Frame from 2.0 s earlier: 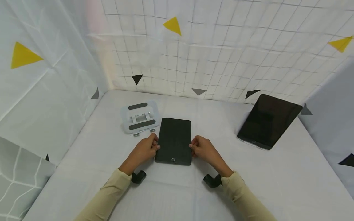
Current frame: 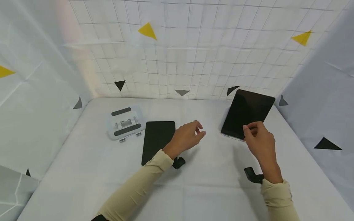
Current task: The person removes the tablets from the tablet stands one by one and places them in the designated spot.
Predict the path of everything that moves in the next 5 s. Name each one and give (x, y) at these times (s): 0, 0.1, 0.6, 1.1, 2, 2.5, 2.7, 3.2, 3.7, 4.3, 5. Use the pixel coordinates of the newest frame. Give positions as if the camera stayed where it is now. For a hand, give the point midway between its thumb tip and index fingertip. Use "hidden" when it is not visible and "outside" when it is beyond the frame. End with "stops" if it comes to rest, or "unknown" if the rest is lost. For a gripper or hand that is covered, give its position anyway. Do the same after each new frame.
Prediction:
black tablet: (247, 115) (247, 115) (247, 115) (248, 115) (248, 116) (234, 117) (225, 118) (207, 125) (199, 134) (198, 140) (197, 142)
left hand: (207, 131) (212, 130) (227, 124) (229, 123) (230, 125) (216, 125) (208, 127) (192, 136) (185, 145) (185, 149) (185, 152)
right hand: (251, 126) (257, 127) (269, 128) (264, 130) (265, 133) (251, 133) (243, 135) (226, 141) (219, 147) (218, 149) (218, 150)

